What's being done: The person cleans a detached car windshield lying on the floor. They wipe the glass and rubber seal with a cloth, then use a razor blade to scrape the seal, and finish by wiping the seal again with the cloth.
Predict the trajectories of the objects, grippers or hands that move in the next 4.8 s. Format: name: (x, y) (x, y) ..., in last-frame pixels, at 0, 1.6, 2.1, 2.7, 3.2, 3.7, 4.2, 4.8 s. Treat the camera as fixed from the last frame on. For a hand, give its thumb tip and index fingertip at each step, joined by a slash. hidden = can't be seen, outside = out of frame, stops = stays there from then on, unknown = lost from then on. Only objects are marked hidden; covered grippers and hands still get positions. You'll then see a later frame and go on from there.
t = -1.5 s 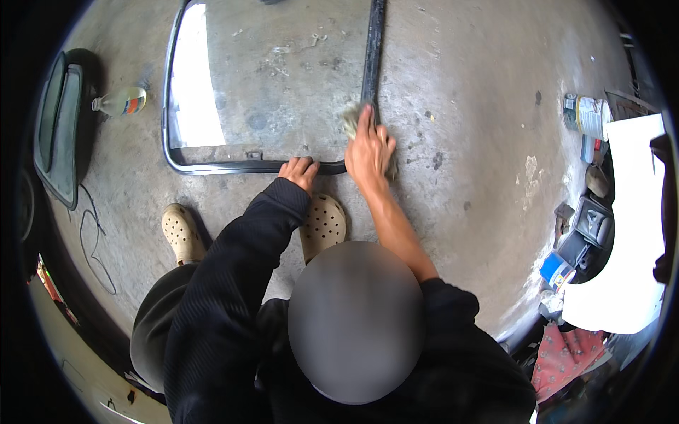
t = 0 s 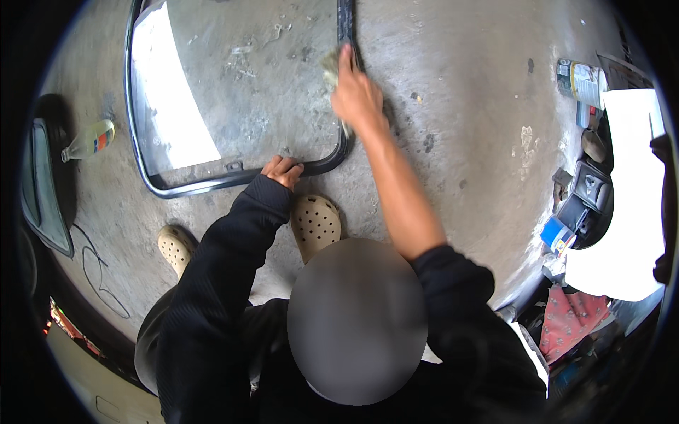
dirty pale green cloth: (335, 76) (447, 184) (435, 149) (408, 77) (342, 69) (347, 23) (341, 43) (344, 60)
left hand: (290, 179)/(298, 168) (392, 111)/(395, 115) (416, 111)/(429, 118) (404, 70)/(394, 73) (152, 176)/(135, 131) (228, 284)/(187, 230) (223, 270)/(184, 219) (223, 267)/(185, 213)
right hand: (341, 100)/(347, 61) (462, 170)/(447, 149) (440, 122)/(437, 97) (411, 54)/(398, 48) (339, 67)/(355, 40) (328, 28)/(341, 4) (334, 56)/(340, 33) (340, 66)/(339, 43)

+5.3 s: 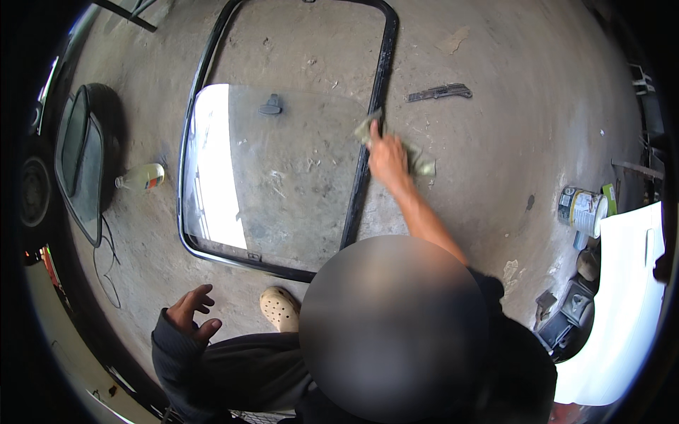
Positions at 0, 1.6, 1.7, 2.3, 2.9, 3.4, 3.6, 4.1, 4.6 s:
dirty pale green cloth: (390, 144) (447, 118) (444, 114) (393, 122) (394, 84) (400, 54) (392, 76) (391, 27) (399, 29)
left hand: (222, 321)/(206, 284) (272, 246)/(271, 252) (271, 247)/(270, 253) (268, 271)/(270, 277) (258, 276)/(262, 275) (254, 276)/(255, 275) (254, 282)/(255, 279) (264, 286)/(263, 281) (263, 282)/(260, 280)
right hand: (373, 143)/(377, 122) (475, 93)/(445, 90) (474, 77)/(445, 77) (403, 127)/(376, 113) (393, 62)/(385, 43) (398, 35)/(394, 17) (390, 48)/(384, 28) (381, 12)/outside (386, 14)/outside

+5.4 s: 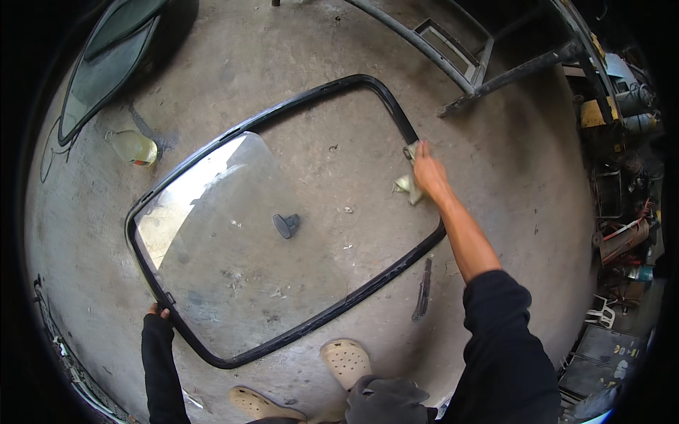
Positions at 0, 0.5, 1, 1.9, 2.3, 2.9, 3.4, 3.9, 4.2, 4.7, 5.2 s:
dirty pale green cloth: (410, 175) (408, 145) (410, 139) (396, 128) (402, 131) (408, 136) (435, 224) (485, 306) (470, 289) (458, 287) (468, 281)
right hand: (426, 164)/(428, 144) (405, 113)/(410, 100) (404, 105)/(404, 90) (395, 102)/(394, 83) (398, 104)/(394, 84) (407, 109)/(405, 92) (447, 210)/(443, 192) (511, 300)/(507, 286) (493, 283)/(485, 264) (480, 277)/(469, 264) (486, 270)/(475, 258)

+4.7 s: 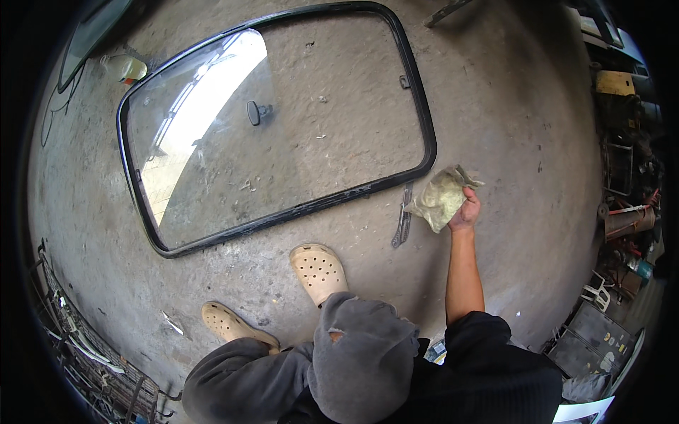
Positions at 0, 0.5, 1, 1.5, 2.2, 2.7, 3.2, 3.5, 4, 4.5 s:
dirty pale green cloth: (441, 197) (452, 190) (404, 188) (384, 194) (390, 195) (383, 222) (281, 236) (261, 222) (212, 245) (181, 216)
left hand: (409, 334)/(406, 336) (277, 312)/(272, 309) (242, 335)/(233, 326) (221, 333)/(209, 318) (229, 242)/(226, 219) (121, 210)/(111, 185) unknown
right hand: (466, 188)/(453, 171) (472, 180)/(459, 165) (402, 195)/(405, 169) (377, 197)/(397, 178) (405, 181)/(420, 159) (395, 200)/(383, 180) (287, 206)/(272, 203) (271, 185)/(241, 195) (408, 201)/(421, 202) (410, 203)/(424, 202)

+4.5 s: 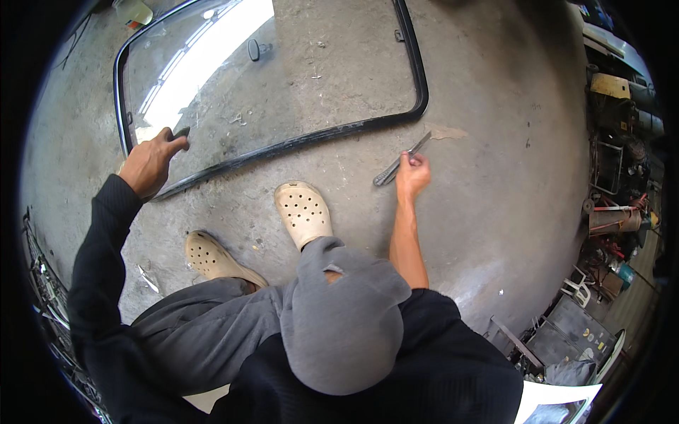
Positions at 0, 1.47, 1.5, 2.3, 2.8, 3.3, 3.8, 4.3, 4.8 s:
dirty pale green cloth: (170, 141) (208, 153) stops
gray utility knife with razor blade: (403, 159) (374, 141) (373, 141) (371, 136) (362, 141) (369, 140) (371, 138) (365, 138) (361, 139)
left hand: (163, 152)/(174, 141) (221, 170)/(224, 164) stops
right hand: (399, 153)/(413, 153) (373, 129)/(377, 138) (371, 129)/(376, 138) (367, 124)/(371, 136) (365, 128)/(366, 140) (367, 129)/(370, 140) (373, 124)/(375, 138) (363, 127)/(366, 139) (364, 127)/(366, 140)

